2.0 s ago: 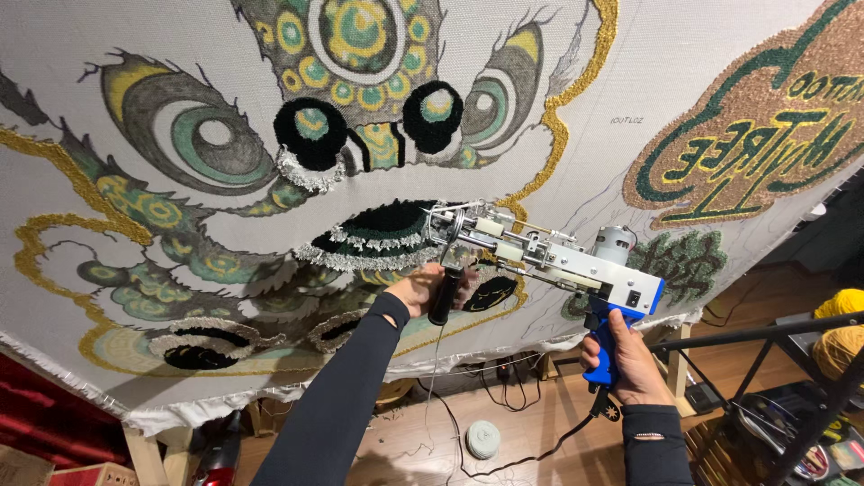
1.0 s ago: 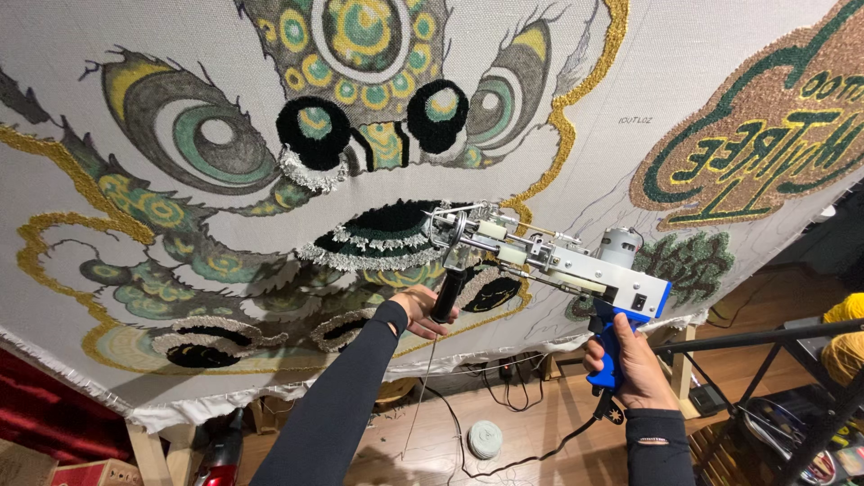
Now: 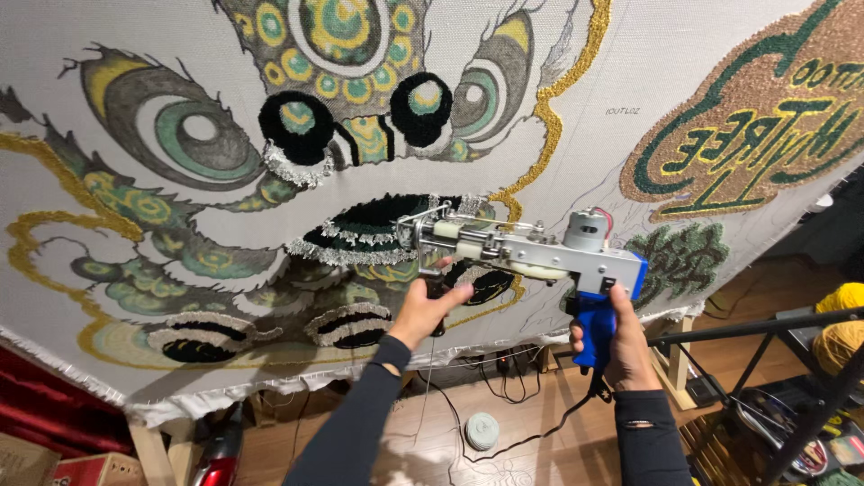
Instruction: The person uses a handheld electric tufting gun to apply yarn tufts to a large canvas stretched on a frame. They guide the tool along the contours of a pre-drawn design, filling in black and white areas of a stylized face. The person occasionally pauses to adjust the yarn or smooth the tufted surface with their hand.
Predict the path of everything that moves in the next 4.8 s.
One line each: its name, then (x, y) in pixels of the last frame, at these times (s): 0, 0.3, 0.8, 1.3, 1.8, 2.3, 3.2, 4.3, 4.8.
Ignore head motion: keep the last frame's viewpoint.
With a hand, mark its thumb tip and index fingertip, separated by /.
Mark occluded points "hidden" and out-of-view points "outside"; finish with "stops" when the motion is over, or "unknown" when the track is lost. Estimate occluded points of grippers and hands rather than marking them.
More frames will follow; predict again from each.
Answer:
silver and blue electric tufting gun: (537, 259) (532, 270) (513, 276) (524, 284) (469, 265) (438, 257) (421, 246) (397, 233) (394, 228)
left hand: (464, 294)/(449, 264) (445, 285)/(436, 277) (430, 302)/(409, 302) (445, 279)/(424, 254) (403, 255)/(391, 253) (383, 248)/(372, 246) (379, 238)/(366, 234) (352, 207)/(336, 226) (350, 201)/(340, 217)
right hand: (617, 287)/(581, 303) (610, 292)/(574, 315) (613, 288)/(569, 314) (556, 336)/(553, 345) (468, 313)/(469, 326) (429, 303)/(432, 315) (399, 289)/(405, 300) (358, 274)/(364, 284) (358, 270)/(365, 281)

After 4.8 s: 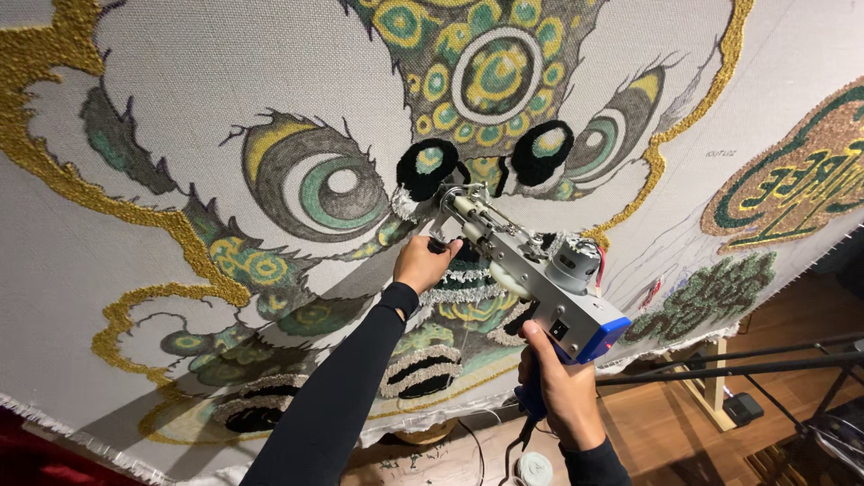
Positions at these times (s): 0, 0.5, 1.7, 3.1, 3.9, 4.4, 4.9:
silver and blue electric tufting gun: (532, 277) (537, 275) (596, 295) (565, 294) (531, 280) stops
left hand: (460, 245)/(444, 260) (467, 245)/(449, 256) (514, 275)/(512, 276) (484, 293)/(479, 296) (464, 257)/(458, 261) (466, 248)/(459, 256) (467, 243)/(463, 252)
right hand: (530, 328)/(528, 337) (539, 329)/(541, 337) (632, 358)/(611, 356) (590, 350)/(577, 357) (535, 330)/(530, 342) stops

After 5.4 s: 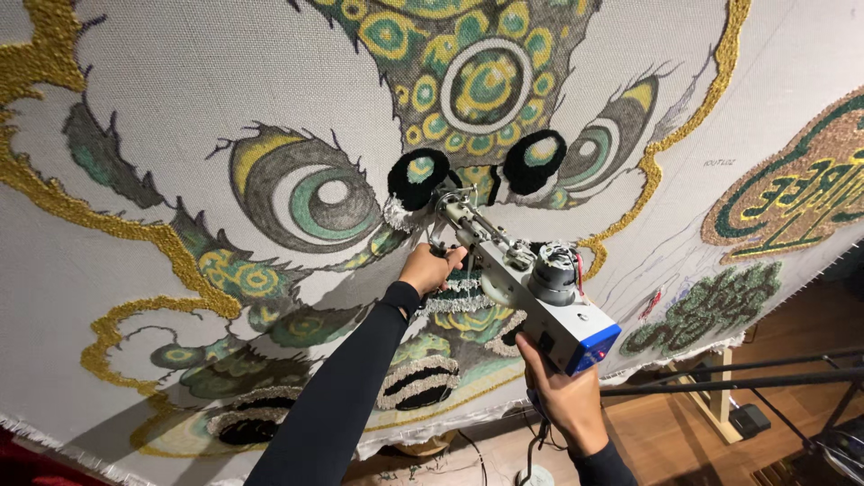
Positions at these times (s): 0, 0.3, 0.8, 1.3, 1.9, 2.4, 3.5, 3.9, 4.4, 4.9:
silver and blue electric tufting gun: (522, 283) (518, 281) (515, 274) (516, 275) (515, 281) (574, 286) (607, 303) (581, 305) (576, 300) (568, 296)
left hand: (465, 251)/(458, 262) (462, 249)/(455, 263) (457, 247)/(455, 256) (460, 245)/(454, 255) (456, 248)/(452, 253) (496, 274)/(500, 273) (501, 291)/(498, 297) (498, 298)/(501, 303) (487, 307)/(476, 310) (488, 288)/(490, 294)
right hand: (522, 346)/(524, 345) (526, 346)/(534, 338) (525, 349)/(532, 326) (527, 353)/(532, 332) (527, 351)/(536, 327) (606, 355)/(604, 351) (651, 380)/(614, 359) (622, 372)/(615, 378) (611, 364)/(605, 373) (600, 355)/(595, 371)

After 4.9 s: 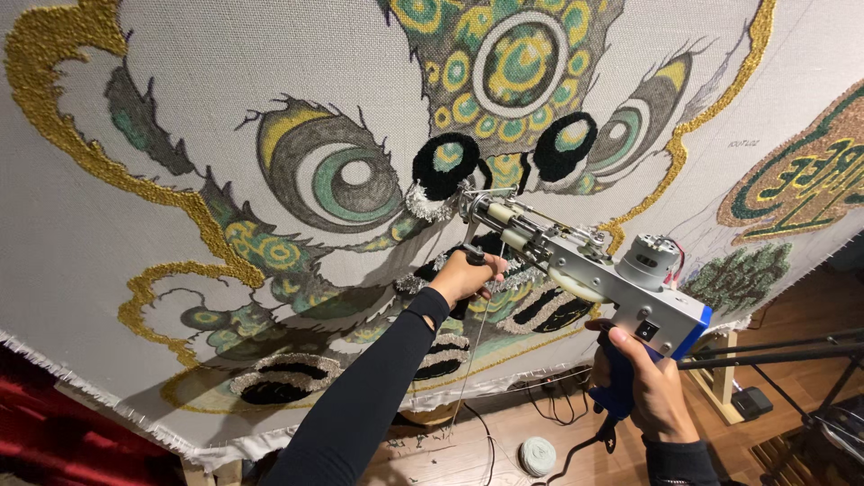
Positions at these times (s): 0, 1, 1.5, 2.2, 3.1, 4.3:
silver and blue electric tufting gun: (585, 274) (550, 266) (542, 258) (548, 254) (599, 271) (591, 277)
left hand: (503, 265)/(504, 271) (489, 241)/(487, 247) (475, 225)/(472, 234) (479, 220)/(468, 234) (523, 256)/(518, 255) (518, 264)/(514, 262)
right hand: (616, 333)/(609, 348) (551, 324)/(559, 321) (539, 310)/(543, 316) (546, 305)/(549, 315) (634, 329)/(622, 350) (620, 336)/(612, 358)

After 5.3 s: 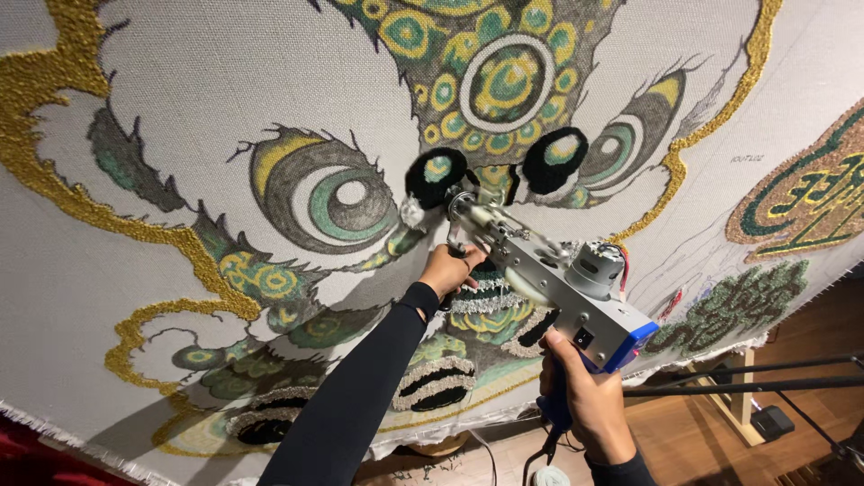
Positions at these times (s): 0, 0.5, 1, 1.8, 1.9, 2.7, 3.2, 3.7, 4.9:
silver and blue electric tufting gun: (551, 282) (550, 280) (552, 278) (607, 288) (618, 289) (599, 304) (587, 297) (546, 292) (523, 282)
left hand: (482, 254)/(482, 253) (481, 245)/(477, 255) (483, 246)/(467, 256) (512, 273)/(518, 274) (513, 275)/(521, 276) (513, 296)/(513, 296) (508, 289)/(509, 291) (476, 263)/(468, 271) (441, 243)/(419, 248)
right hand: (554, 336)/(550, 346) (551, 332)/(554, 343) (556, 332)/(555, 341) (645, 348)/(631, 380) (657, 352)/(636, 381) (636, 364)/(628, 390) (621, 355)/(613, 375) (548, 345)/(553, 357) (527, 358)/(532, 349)

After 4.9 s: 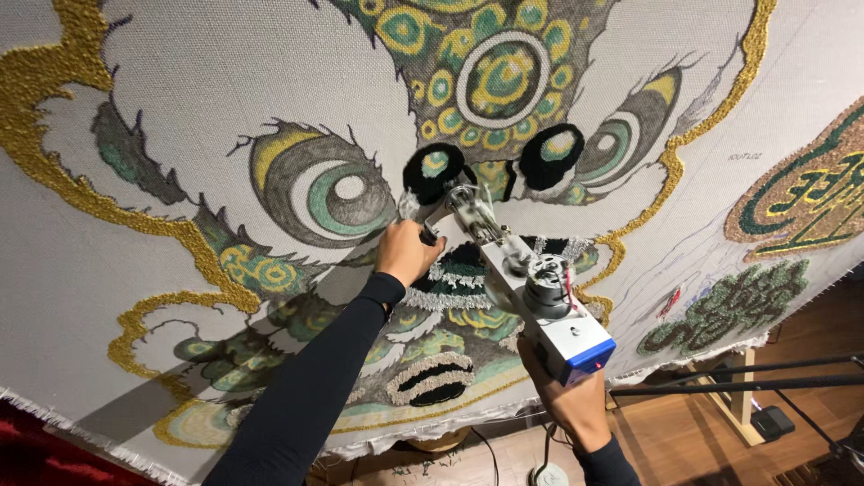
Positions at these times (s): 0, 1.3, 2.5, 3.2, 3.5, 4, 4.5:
silver and blue electric tufting gun: (524, 278) (617, 294) (584, 327) (570, 317) (566, 313) (545, 300) (531, 289)
left hand: (443, 240)/(421, 245) (529, 272)/(534, 282) (486, 316)/(492, 320) (480, 312)/(476, 317) (481, 308)/(474, 316) (463, 289)/(449, 300) (451, 272)/(430, 276)
right hand: (526, 352)/(532, 344) (656, 359)/(628, 367) (620, 388)/(603, 389) (600, 374)/(562, 372) (595, 371)/(558, 369) (565, 355)/(534, 358) (540, 341)/(517, 354)

